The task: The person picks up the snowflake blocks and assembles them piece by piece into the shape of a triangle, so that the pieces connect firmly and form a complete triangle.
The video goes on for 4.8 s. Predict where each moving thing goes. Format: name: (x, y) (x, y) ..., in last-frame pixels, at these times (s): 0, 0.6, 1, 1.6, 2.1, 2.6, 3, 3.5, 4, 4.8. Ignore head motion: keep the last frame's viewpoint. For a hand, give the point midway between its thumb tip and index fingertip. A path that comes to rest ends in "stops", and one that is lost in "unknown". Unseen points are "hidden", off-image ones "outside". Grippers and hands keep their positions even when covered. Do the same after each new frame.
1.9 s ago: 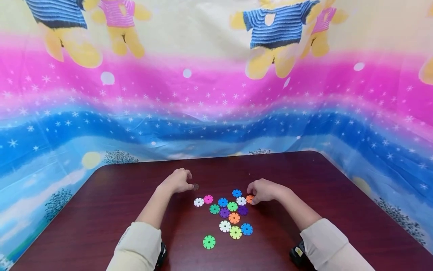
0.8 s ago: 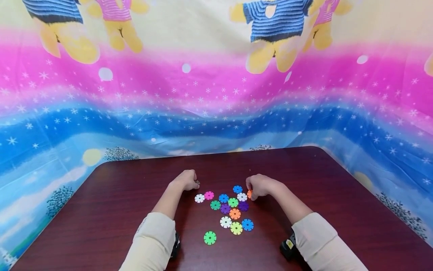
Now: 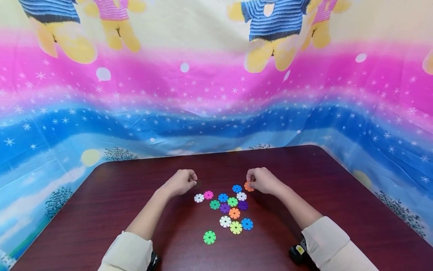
brown snowflake block: (198, 184) (210, 189) (213, 193) (215, 193) (216, 194) (217, 193) (219, 194) (212, 190) (209, 189) (207, 189)
orange snowflake block: (249, 186) (232, 190) (226, 191) (226, 193) (226, 193) (226, 192) (226, 193) (220, 188) (217, 187) (215, 186)
left hand: (198, 183) (208, 193) (211, 195) (213, 198) (216, 197) (217, 197) (218, 197) (213, 192) (209, 193) (207, 192)
right hand: (251, 186) (237, 190) (231, 191) (231, 192) (230, 193) (231, 192) (231, 192) (239, 184) (243, 190) (244, 197)

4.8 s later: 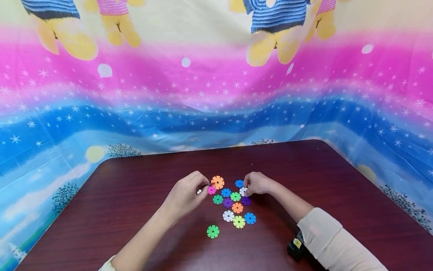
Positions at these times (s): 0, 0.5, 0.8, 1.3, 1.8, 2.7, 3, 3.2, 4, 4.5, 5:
brown snowflake block: (210, 184) (210, 184) (210, 185) (212, 186) (214, 188) (214, 188) (212, 187) (213, 188) (207, 188) (207, 189) (202, 189)
orange snowflake block: (217, 182) (217, 183) (217, 183) (220, 185) (222, 187) (222, 187) (220, 187) (221, 188) (217, 189) (212, 189) (210, 190)
white snowflake block: (244, 192) (244, 189) (241, 181) (237, 183) (234, 186) (233, 186) (231, 185) (231, 187) (225, 187) (221, 189) (217, 186)
left hand: (210, 188) (209, 187) (210, 189) (212, 189) (213, 191) (213, 191) (212, 191) (214, 191) (218, 189) (221, 192) (217, 190)
right hand: (247, 193) (249, 186) (247, 181) (243, 184) (239, 187) (237, 187) (235, 188) (235, 189) (230, 187) (226, 190) (235, 189)

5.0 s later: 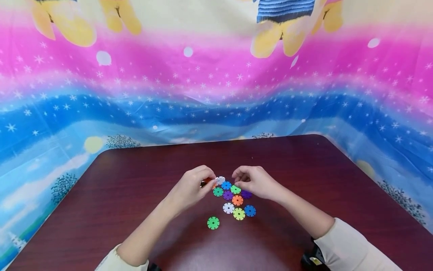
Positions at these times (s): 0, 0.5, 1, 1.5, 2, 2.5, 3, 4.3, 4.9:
purple snowflake block: (246, 194) (246, 194) (246, 194) (246, 194) (247, 194) (249, 193) (244, 181) (233, 179) (233, 180)
right hand: (236, 183) (250, 192) (248, 194) (249, 196) (250, 196) (252, 191) (248, 180) (237, 178) (237, 180)

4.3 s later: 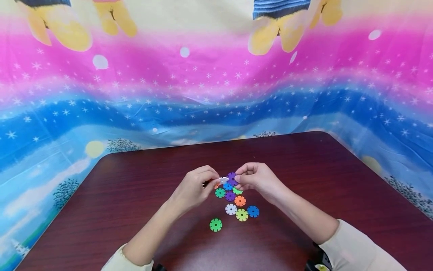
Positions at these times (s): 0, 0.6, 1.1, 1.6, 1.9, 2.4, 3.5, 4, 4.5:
blue snowflake block: (241, 177) (241, 177) (241, 177) (241, 177) (241, 177) (242, 176) (242, 167) (243, 171) (241, 176)
right hand: (238, 178) (238, 180) (242, 170) (246, 175) (245, 177) (246, 178) (247, 169) (248, 172) (246, 177)

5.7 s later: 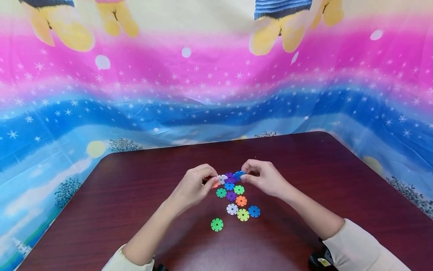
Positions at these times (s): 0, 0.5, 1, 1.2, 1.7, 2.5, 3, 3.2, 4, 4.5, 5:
brown snowflake block: hidden hidden hidden (207, 166) (222, 137) (221, 142) (212, 142) (209, 142) (208, 142) (210, 143) (213, 146)
orange snowflake block: (216, 184) (216, 185) (216, 183) (214, 169) (224, 146) (221, 151) (212, 149) (210, 148) (209, 148) (211, 149) (214, 152)
white snowflake block: (222, 179) (221, 181) (223, 180) (223, 171) (227, 155) (221, 159) (213, 157) (210, 156) (210, 157) (211, 157) (215, 161)
purple snowflake block: (230, 178) (229, 179) (230, 180) (231, 174) (229, 165) (221, 169) (214, 165) (211, 165) (210, 165) (212, 166) (216, 168)
blue snowflake block: (238, 175) (237, 178) (237, 180) (238, 176) (231, 174) (222, 178) (215, 174) (212, 174) (212, 174) (214, 174) (218, 177)
blue snowflake block: (254, 212) (254, 212) (254, 212) (254, 212) (254, 212) (254, 212) (254, 212) (254, 212) (253, 209) (247, 192) (239, 181)
left hand: (221, 183) (221, 184) (220, 178) (209, 160) (220, 163) (223, 174) (215, 170) (213, 169) (213, 170) (214, 171) (219, 174)
right hand: (244, 178) (242, 177) (241, 179) (243, 175) (238, 175) (240, 189) (253, 207) (254, 209) (257, 208) (252, 191) (245, 182)

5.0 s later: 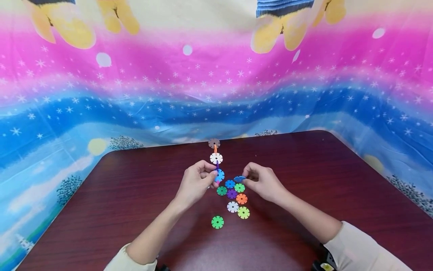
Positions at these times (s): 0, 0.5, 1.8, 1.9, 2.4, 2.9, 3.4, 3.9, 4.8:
brown snowflake block: (214, 144) (218, 145) (215, 142) (214, 142) (215, 150) (213, 163) hidden hidden hidden
white snowflake block: (216, 159) (221, 160) (217, 157) (217, 158) (218, 161) (212, 168) (205, 175) (201, 175) (201, 176)
purple snowflake block: (217, 166) (222, 169) (220, 166) (219, 166) (219, 168) (214, 178) hidden hidden hidden
blue snowflake block: (239, 179) (235, 178) (229, 174) (228, 175) (228, 175) (229, 178) (221, 176) stops
left hand: (220, 172) (224, 174) (222, 173) (222, 173) (220, 167) (228, 179) (220, 176) stops
right hand: (246, 181) (241, 179) (233, 178) (233, 178) (233, 177) (230, 179) (234, 175) (239, 187) (244, 186)

